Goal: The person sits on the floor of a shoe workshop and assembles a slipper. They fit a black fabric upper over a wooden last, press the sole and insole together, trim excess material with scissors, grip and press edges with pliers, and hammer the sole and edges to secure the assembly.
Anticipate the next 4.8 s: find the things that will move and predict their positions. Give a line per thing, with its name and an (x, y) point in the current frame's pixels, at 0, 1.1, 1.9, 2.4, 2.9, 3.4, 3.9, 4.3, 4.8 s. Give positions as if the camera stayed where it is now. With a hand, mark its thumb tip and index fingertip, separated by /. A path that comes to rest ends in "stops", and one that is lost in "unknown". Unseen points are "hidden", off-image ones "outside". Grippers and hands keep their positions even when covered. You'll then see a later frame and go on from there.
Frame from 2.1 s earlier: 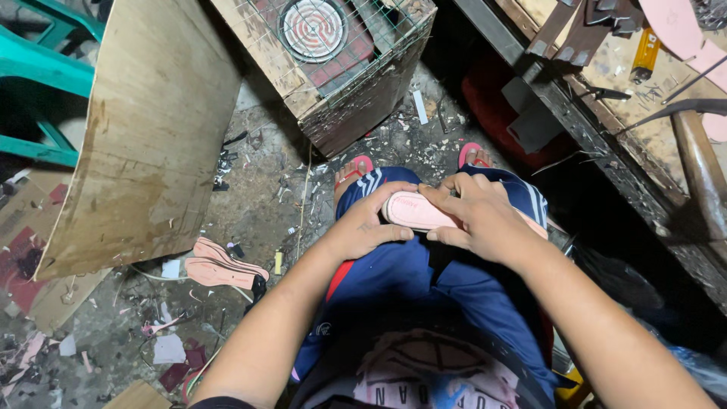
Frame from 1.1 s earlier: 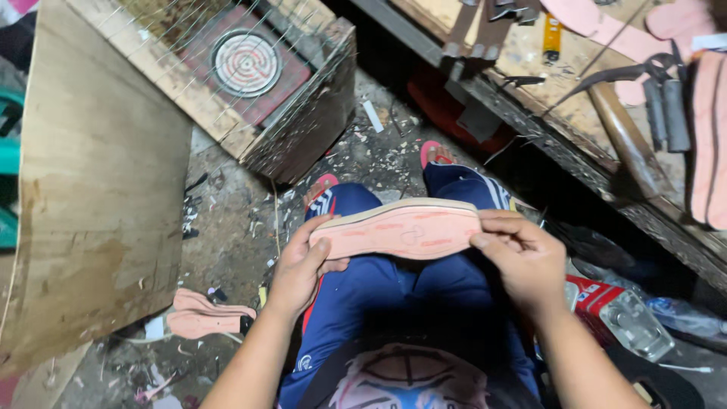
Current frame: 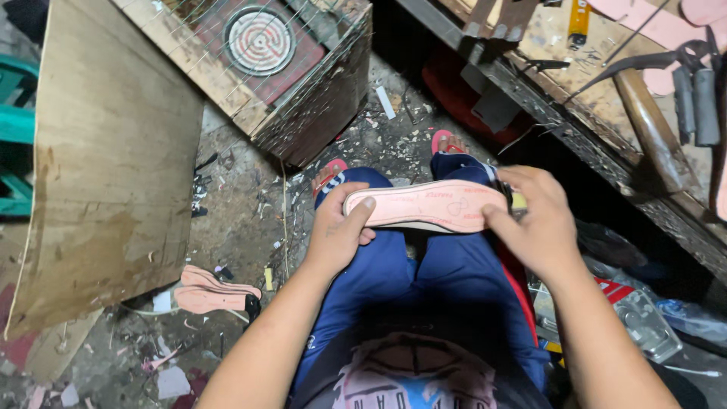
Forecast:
wooden shoe last with pink insole: (425, 208) (386, 220) (469, 273) (480, 289) (462, 304) (440, 292) (451, 270) (424, 239) (403, 254)
left hand: (369, 201)/(368, 189) (344, 255)/(339, 196) (412, 301)/(406, 250) (421, 317)/(413, 264) (403, 332)/(395, 278) (380, 320)/(373, 265) (390, 303)/(383, 241) (322, 282)/(322, 213) (304, 290)/(305, 226)
right hand: (492, 209)/(502, 180) (383, 239)/(373, 203) (674, 108)/(686, 102) (669, 107)/(683, 112) (661, 134)/(678, 130) (691, 90)/(700, 93) (573, 168)/(564, 146) (311, 250)/(299, 239) (264, 267)/(256, 252)

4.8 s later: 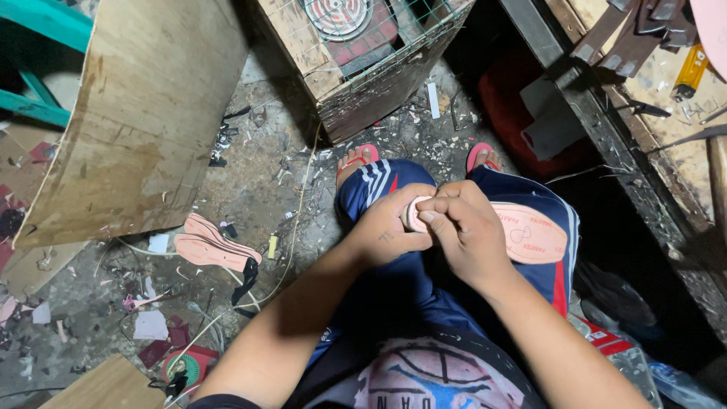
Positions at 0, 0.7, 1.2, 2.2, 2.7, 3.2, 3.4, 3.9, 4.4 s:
wooden shoe last with pink insole: (505, 229) (489, 226) (497, 203) (475, 156) (489, 127) (458, 116) (454, 114) (421, 95) (412, 91)
cobbler's hammer with wooden handle: hidden hidden hidden (720, 112) (488, 149) (482, 150) (455, 148) (476, 168) (459, 164)
left hand: (430, 239)/(437, 199) (425, 238)/(434, 195) (427, 215)/(434, 174) (426, 172)/(429, 132) (433, 138)/(436, 99) (404, 134)/(410, 93) (400, 132)/(402, 93) (371, 116)/(376, 74) (358, 108)/(364, 69)
right hand: (425, 217)/(425, 207) (400, 217)/(402, 206) (407, 191)/(412, 183) (691, 164)/outside (492, 192)/(497, 179) (441, 169)/(447, 151) (426, 173)/(438, 164) (467, 205)/(468, 214) (448, 212)/(442, 203)

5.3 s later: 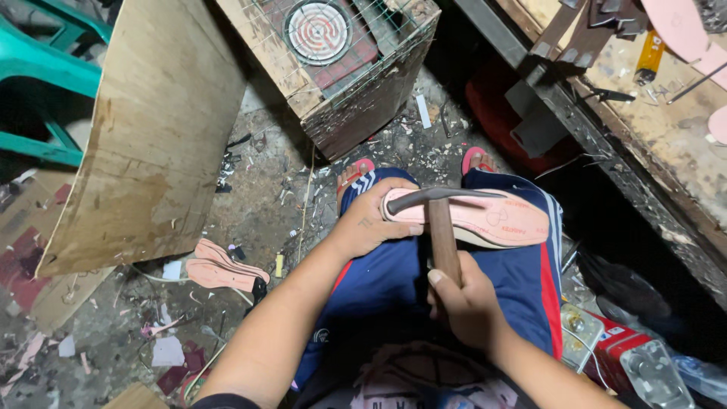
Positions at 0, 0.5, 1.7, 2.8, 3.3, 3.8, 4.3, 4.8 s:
wooden shoe last with pink insole: (467, 218) (450, 219) (472, 213) (467, 154) (392, 93) (407, 129) (354, 127) (375, 117)
cobbler's hammer with wooden handle: (443, 241) (504, 271) (505, 271) (505, 271) (505, 271) (505, 271) (525, 277) (438, 178)
left hand: (419, 235)/(420, 194) (399, 241)/(396, 195) (431, 152)/(501, 199) (472, 104)/(470, 82) (345, 42)/(372, 44) (375, 72)/(389, 89) (340, 76)/(353, 85) (345, 62)/(311, 75)
right hand: (438, 272)/(438, 267) (493, 319)/(493, 306) (532, 174)/(560, 119) (512, 102)/(513, 74) (459, 169)/(471, 123) (432, 181)/(459, 132) (518, 304)/(536, 294) (429, 203)/(431, 177)

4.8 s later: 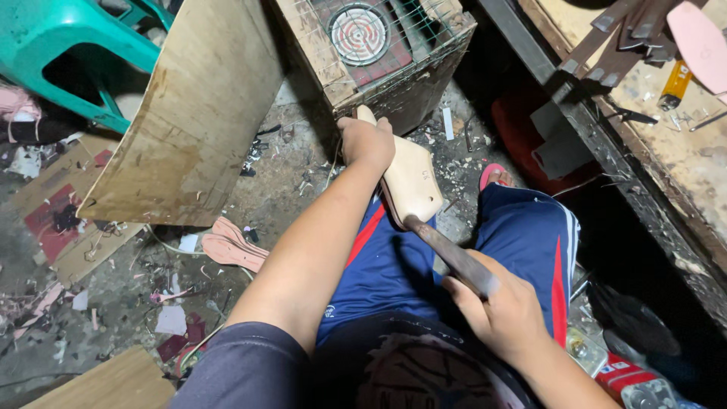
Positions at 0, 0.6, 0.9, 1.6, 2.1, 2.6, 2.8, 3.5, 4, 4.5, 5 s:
wooden shoe last with pink insole: (407, 173) (374, 180) (371, 194) (422, 258) (417, 270) (414, 281) (429, 245) (400, 249) (391, 266) (396, 284) (388, 289)
cobbler's hammer with wooden handle: (466, 273) (517, 322) (522, 371) (415, 388) stops
left hand: (386, 119)/(350, 126) (354, 136)/(364, 141) (362, 149)/(372, 154) (436, 251)/(450, 204) (431, 262)/(448, 222) (414, 303)/(453, 274) (417, 278)/(432, 229) (421, 294)/(443, 267) (414, 310)/(433, 284) (417, 327)/(438, 301) (409, 336)/(430, 307)
right hand: (452, 287)/(457, 261) (517, 348)/(521, 338) (521, 401)/(530, 398) (467, 239)/(476, 217) (461, 253)/(470, 234) (463, 280)/(469, 254) (491, 298)/(496, 269) (451, 298)/(455, 279) (551, 206)/(557, 202) (566, 195)/(565, 200) (521, 270)/(523, 264)

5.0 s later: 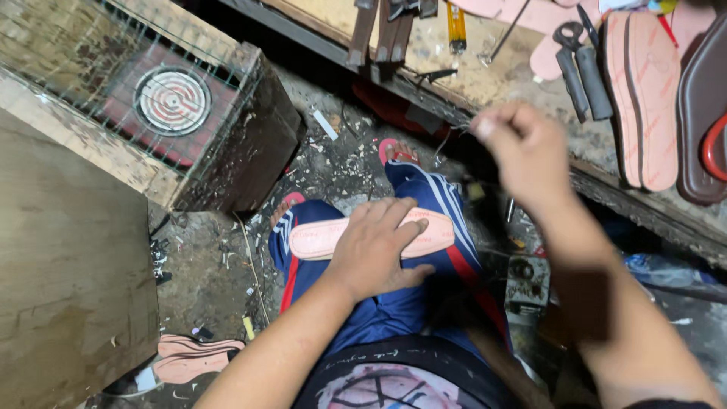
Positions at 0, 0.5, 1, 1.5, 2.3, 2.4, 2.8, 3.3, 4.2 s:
wooden shoe last with pink insole: (370, 236) (358, 230) (353, 219) (350, 210) (348, 210) (346, 210) (340, 209) (338, 205) (336, 199)
cobbler's hammer with wooden handle: (451, 303) (451, 303) (451, 303) (451, 303) (446, 236) (451, 236) (435, 237) (440, 231) (435, 227)
left hand: (421, 269)/(422, 226) (413, 240)/(407, 216) (406, 228)/(401, 209) (402, 209)/(401, 203) (394, 210)/(390, 207) (393, 211)/(388, 208) (386, 211)/(383, 207) (387, 230)/(379, 193) (385, 223)/(377, 183)
right hand: (487, 132)/(485, 127) (431, 226)/(427, 219) (422, 217)/(420, 211) (422, 219)/(410, 203) (448, 270)/(459, 240) (449, 266)/(462, 242) (435, 265)/(444, 244) (437, 256)/(445, 245) (431, 252)/(443, 239)

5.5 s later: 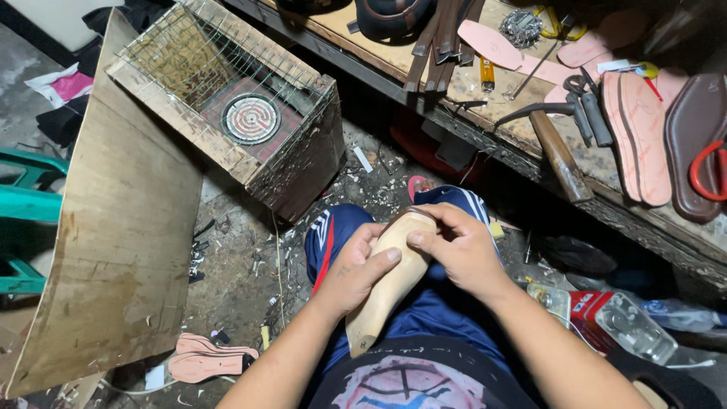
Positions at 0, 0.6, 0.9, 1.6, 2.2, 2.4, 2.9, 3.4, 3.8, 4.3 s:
wooden shoe last with pink insole: (389, 276) (372, 260) (306, 202) (231, 190) (243, 149) (242, 147) (239, 129) (240, 149) (223, 174) (191, 226)
left hand: (394, 253)/(396, 236) (338, 285)/(349, 266) (287, 250)/(310, 231) (240, 200)/(224, 188) (243, 182)/(231, 165) (242, 177)/(238, 169) (240, 157)/(225, 143) (245, 176)/(235, 165) (233, 191)/(218, 179) (201, 251)/(203, 244)
right hand: (414, 239)/(410, 215) (455, 231)/(442, 224) (461, 233)/(467, 217) (468, 224)/(471, 223) (467, 233)/(472, 236) (467, 237)/(472, 240) (460, 232)/(470, 236) (464, 244)/(469, 250) (455, 241)/(460, 243) (417, 228)/(423, 225)

